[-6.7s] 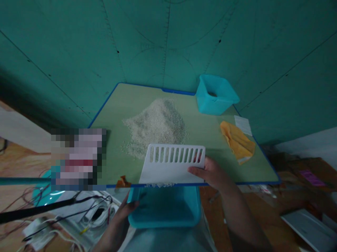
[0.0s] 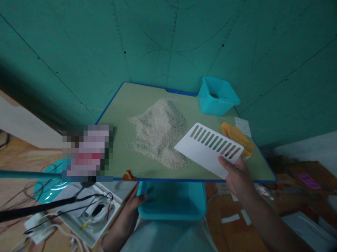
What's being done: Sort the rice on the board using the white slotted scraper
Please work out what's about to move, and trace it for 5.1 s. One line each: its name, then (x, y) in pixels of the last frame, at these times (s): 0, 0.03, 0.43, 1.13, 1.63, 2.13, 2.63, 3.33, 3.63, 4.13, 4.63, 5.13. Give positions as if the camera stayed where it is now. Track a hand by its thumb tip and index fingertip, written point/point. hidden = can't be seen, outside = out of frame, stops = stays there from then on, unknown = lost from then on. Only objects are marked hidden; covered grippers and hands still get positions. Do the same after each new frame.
white slotted scraper: (210, 149) (212, 148) (221, 153) (216, 162) (205, 151) (198, 167) (194, 156) (190, 152) (182, 157) (181, 157) (173, 160) (173, 161)
teal plastic tub: (172, 200) (172, 200) (171, 199) (173, 199) (170, 198) (170, 198) (169, 199) (166, 198) (165, 197) (163, 197) stops
left hand: (145, 193)/(148, 179) (145, 194)/(148, 179) (145, 193)/(148, 179) (148, 192)/(152, 177) (144, 192)/(148, 176) (144, 192)/(149, 180) (144, 193)/(149, 179) (139, 192)/(144, 181) (139, 193)/(143, 185) (138, 193)/(142, 181) (138, 192)/(141, 187) (138, 192)/(141, 186)
right hand: (219, 155)/(221, 148) (221, 155)/(223, 147) (229, 159)/(232, 149) (225, 170)/(225, 161) (213, 157)/(215, 149) (210, 173)/(208, 168) (206, 162)/(206, 160) (201, 159)/(202, 155) (194, 161)/(194, 158) (194, 161)/(194, 158) (186, 162)/(187, 158) (187, 165)/(188, 160)

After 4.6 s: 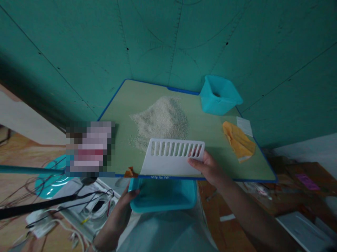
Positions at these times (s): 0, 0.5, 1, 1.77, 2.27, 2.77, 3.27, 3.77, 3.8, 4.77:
white slotted scraper: (174, 157) (174, 159) (175, 160) (192, 139) (181, 151) (179, 163) (183, 139) (154, 146) (149, 147) (156, 146)
pile of white rice: (161, 123) (161, 123) (161, 123) (159, 127) (160, 126) (160, 126) (155, 112) (155, 112) (155, 112) (155, 119)
left hand: (139, 189)/(142, 184) (139, 189)/(142, 183) (138, 189)/(142, 183) (139, 189)/(143, 179) (138, 188)/(142, 178) (138, 188)/(142, 179) (135, 190)/(139, 179) (134, 190)/(139, 175) stops
right hand: (187, 160)/(188, 156) (188, 163)/(189, 158) (188, 164)/(189, 161) (201, 145)/(202, 142) (194, 155)/(195, 152) (194, 167)/(193, 165) (193, 145)/(197, 143) (162, 152)/(167, 147) (156, 154)/(161, 148) (158, 157)/(162, 150)

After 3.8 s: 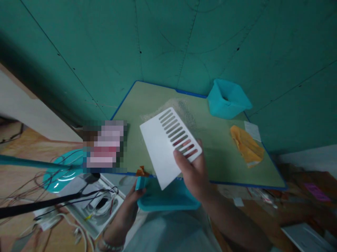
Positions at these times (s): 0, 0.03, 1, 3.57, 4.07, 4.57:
white slotted scraper: (169, 146) (164, 146) (169, 146) (170, 112) (179, 110) (157, 124)
pile of white rice: (172, 112) (172, 112) (170, 120) (181, 126) (180, 130) (184, 125)
right hand: (176, 152)/(181, 147) (170, 153)/(176, 148) (170, 156)/(175, 150) (170, 119)/(170, 113) (178, 118)/(184, 112) (159, 131)/(159, 127)

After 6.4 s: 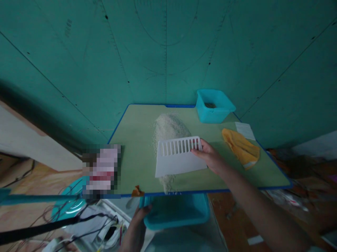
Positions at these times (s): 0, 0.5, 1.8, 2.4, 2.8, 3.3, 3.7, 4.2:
white slotted scraper: (181, 156) (179, 168) (182, 164) (179, 167) (174, 171) (176, 171) (177, 171) (178, 176)
right hand: (191, 150)/(190, 143) (191, 160)/(190, 154) (196, 161)/(195, 156) (193, 163)/(192, 158) (188, 165)/(187, 160) (190, 166)/(189, 161) (191, 166)/(190, 162) (192, 169)/(190, 165)

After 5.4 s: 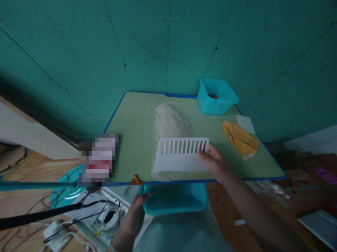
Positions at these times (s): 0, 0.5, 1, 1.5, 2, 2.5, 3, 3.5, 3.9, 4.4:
white slotted scraper: (182, 155) (184, 166) (180, 144) (173, 151) (173, 160) (178, 165) (182, 163) (182, 152) (170, 161) (192, 139)
teal plastic tub: (174, 198) (174, 198) (171, 198) (162, 196) (164, 197) (170, 198) (173, 198) (164, 197) (156, 198) (163, 197)
left hand: (149, 191)/(152, 181) (149, 192)/(153, 184) (147, 194)/(150, 185) (138, 190)/(143, 180) (140, 191)/(143, 180) (146, 192)/(149, 182) (148, 193)/(152, 185) (142, 191)/(145, 181) (133, 193)/(137, 188) (139, 192)/(143, 183)
right hand: (196, 151)/(196, 148) (200, 160)/(198, 157) (194, 144)/(195, 140) (187, 147)/(186, 143) (188, 155)/(186, 150) (193, 159)/(192, 156) (198, 158)/(197, 155) (196, 150)/(197, 147) (185, 155)/(184, 150) (205, 141)/(207, 136)

